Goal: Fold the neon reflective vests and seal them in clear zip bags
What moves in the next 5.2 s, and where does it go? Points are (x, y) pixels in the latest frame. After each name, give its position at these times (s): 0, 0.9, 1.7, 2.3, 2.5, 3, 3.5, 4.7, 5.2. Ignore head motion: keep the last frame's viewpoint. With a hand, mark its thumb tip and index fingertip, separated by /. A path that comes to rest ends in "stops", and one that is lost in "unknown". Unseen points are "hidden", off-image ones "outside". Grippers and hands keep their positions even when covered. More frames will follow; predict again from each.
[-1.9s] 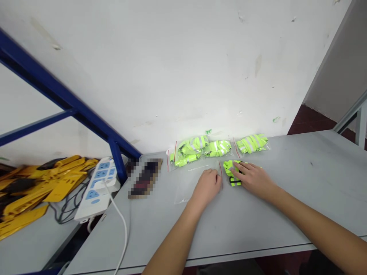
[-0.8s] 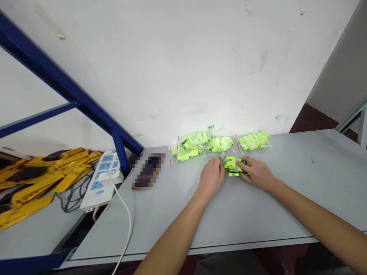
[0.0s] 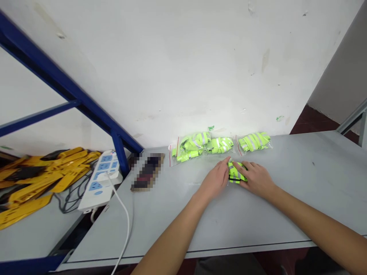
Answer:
neon reflective vest: (237, 172) (239, 171) (242, 171) (250, 164) (247, 168) (244, 179) (244, 175) (243, 174) (243, 184)
clear zip bag: (208, 173) (211, 170) (212, 171) (224, 154) (226, 148) (225, 144) (225, 147) (228, 155) (226, 158)
left hand: (227, 170)/(232, 159) (232, 173)/(234, 174) (240, 176)/(238, 179) (242, 181)/(237, 184) (241, 175)/(236, 166) (235, 173)/(236, 165) (226, 170)/(226, 172) (233, 177)/(232, 182) (234, 182)/(235, 186)
right hand: (241, 179)/(234, 163) (246, 175)/(234, 164) (243, 174)/(239, 162) (252, 164)/(247, 152) (247, 166)/(243, 155) (241, 169)/(239, 165) (242, 165)/(240, 163) (245, 168)/(244, 156) (241, 168)/(242, 163)

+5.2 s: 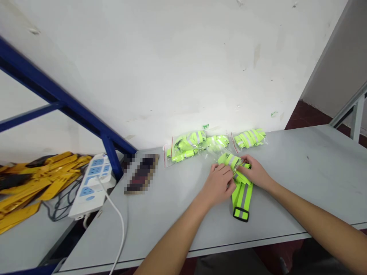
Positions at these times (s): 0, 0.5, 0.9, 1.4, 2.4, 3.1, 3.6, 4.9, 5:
neon reflective vest: (240, 182) (239, 181) (236, 182) (234, 178) (236, 173) (236, 172) (237, 170) (237, 177) (236, 177)
clear zip bag: (221, 156) (224, 158) (223, 157) (223, 157) (220, 159) (218, 161) (218, 160) (249, 167) (250, 167)
left hand: (230, 180)/(231, 184) (233, 174)/(227, 172) (229, 169)/(230, 171) (232, 171)/(238, 160) (232, 169)/(233, 172) (233, 169)/(235, 172) (246, 184)/(237, 172) (233, 167)/(229, 171) (232, 166)/(227, 171)
right hand: (237, 166)/(238, 161) (243, 183)/(236, 158) (235, 175)/(237, 157) (231, 211)/(227, 200) (238, 168)/(244, 180) (237, 167)/(242, 175) (242, 161)/(239, 162) (238, 184)/(240, 189) (236, 187)/(239, 191)

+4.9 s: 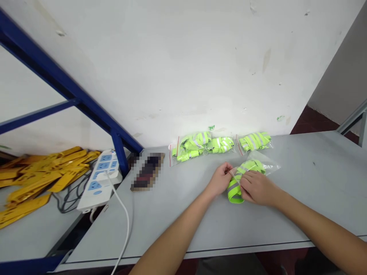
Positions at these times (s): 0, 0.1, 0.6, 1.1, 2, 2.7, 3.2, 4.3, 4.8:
neon reflective vest: (242, 179) (241, 179) (239, 171) (244, 160) (239, 162) (238, 163) (246, 165) (239, 166) (246, 180)
clear zip bag: (255, 170) (255, 170) (240, 161) (244, 158) (239, 161) (238, 163) (246, 166) (239, 166) (246, 179)
left hand: (238, 169)/(234, 172) (237, 168)/(232, 172) (230, 163)/(225, 169) (233, 171)/(232, 180) (232, 178)/(241, 166) (235, 185)/(235, 168) (232, 177)/(235, 165) (226, 169)/(227, 154) (250, 185)/(243, 165)
right hand: (243, 186)/(245, 191) (241, 189)/(244, 193) (238, 197)/(234, 175) (248, 173)/(249, 183) (243, 184)/(245, 186) (248, 181)/(251, 185) (249, 191)/(252, 191) (248, 178)/(248, 180) (265, 162)/(257, 167)

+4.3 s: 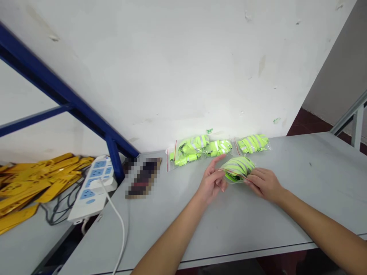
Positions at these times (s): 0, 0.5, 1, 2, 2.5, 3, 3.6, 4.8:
neon reflective vest: (237, 169) (245, 183) (242, 190) (232, 192) (233, 195) (237, 198) (236, 202) (234, 204)
clear zip bag: (237, 169) (245, 182) (242, 188) (232, 190) (233, 193) (236, 196) (236, 199) (234, 202)
left hand: (225, 173)/(226, 157) (249, 189)/(242, 168) (238, 180)/(236, 165) (214, 163)/(225, 163) (222, 163)/(227, 169) (231, 167)/(231, 170) (232, 168)/(232, 172) (233, 167)/(230, 164)
right hand: (246, 181)/(247, 183) (263, 165)/(256, 170) (243, 180)/(238, 175) (244, 165)/(245, 169) (244, 164)/(249, 169) (240, 168)/(245, 174) (234, 172)/(241, 177) (238, 173)/(245, 178)

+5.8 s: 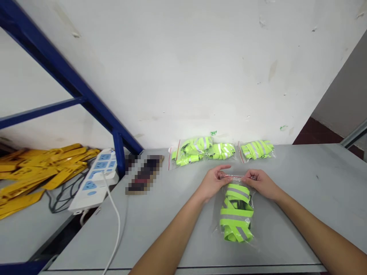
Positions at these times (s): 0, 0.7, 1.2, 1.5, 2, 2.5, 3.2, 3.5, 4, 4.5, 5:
neon reflective vest: (237, 213) (232, 200) (233, 200) (233, 200) (236, 195) (236, 196) (236, 200) (236, 199) (238, 200) (245, 213) (243, 207)
clear zip bag: (237, 211) (232, 198) (233, 197) (233, 198) (236, 194) (236, 194) (236, 198) (236, 197) (238, 197) (245, 211) (242, 205)
left hand: (235, 178)/(232, 167) (223, 166)/(220, 167) (223, 167)/(218, 165) (221, 164)/(215, 168) (224, 168)/(222, 172) (223, 167)/(222, 170) (227, 169)/(226, 172) (225, 167)/(226, 171) (227, 171)/(225, 175) (239, 180)/(238, 183) (232, 173)/(228, 179)
right hand: (241, 178)/(248, 185) (250, 172)/(252, 179) (249, 170)/(253, 176) (249, 169)/(254, 176) (250, 166)/(254, 172) (250, 167)/(254, 174) (249, 168)/(252, 174) (249, 168)/(253, 174) (248, 168)/(248, 172) (238, 180)/(243, 186) (241, 175)/(245, 181)

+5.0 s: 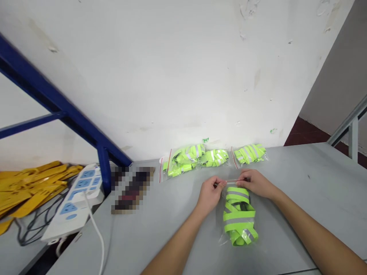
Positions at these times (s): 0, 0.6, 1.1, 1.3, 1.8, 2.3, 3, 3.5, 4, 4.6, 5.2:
neon reflective vest: (240, 215) (235, 208) (235, 201) (240, 203) (236, 204) (234, 208) (230, 171) (234, 154) (239, 153) stops
clear zip bag: (239, 213) (235, 206) (235, 200) (238, 200) (236, 201) (234, 207) (229, 171) (235, 154) (241, 153) stops
bagged neon vest: (188, 154) (188, 154) (188, 154) (188, 154) (188, 154) (188, 154) (188, 154) (190, 156) (195, 155) (202, 153) (201, 152)
bagged neon vest: (177, 169) (177, 169) (177, 169) (177, 169) (177, 169) (177, 169) (177, 169) (180, 169) (187, 167) (195, 165) (191, 165)
left hand: (226, 180)/(223, 187) (221, 175)/(217, 184) (222, 181)/(225, 176) (241, 200)/(240, 179) (234, 199)/(236, 180) (223, 180)/(230, 175) (186, 169)/(193, 176) (159, 167)/(154, 163) unknown
right hand: (235, 182)/(241, 188) (245, 174)/(248, 180) (245, 171)/(250, 176) (242, 179)/(242, 169) (229, 209)/(227, 180) (252, 228)/(236, 198) (241, 175)/(225, 162) (238, 161)/(239, 145) (258, 156)/(264, 148) (263, 153)/(270, 145) (234, 196)/(228, 179)

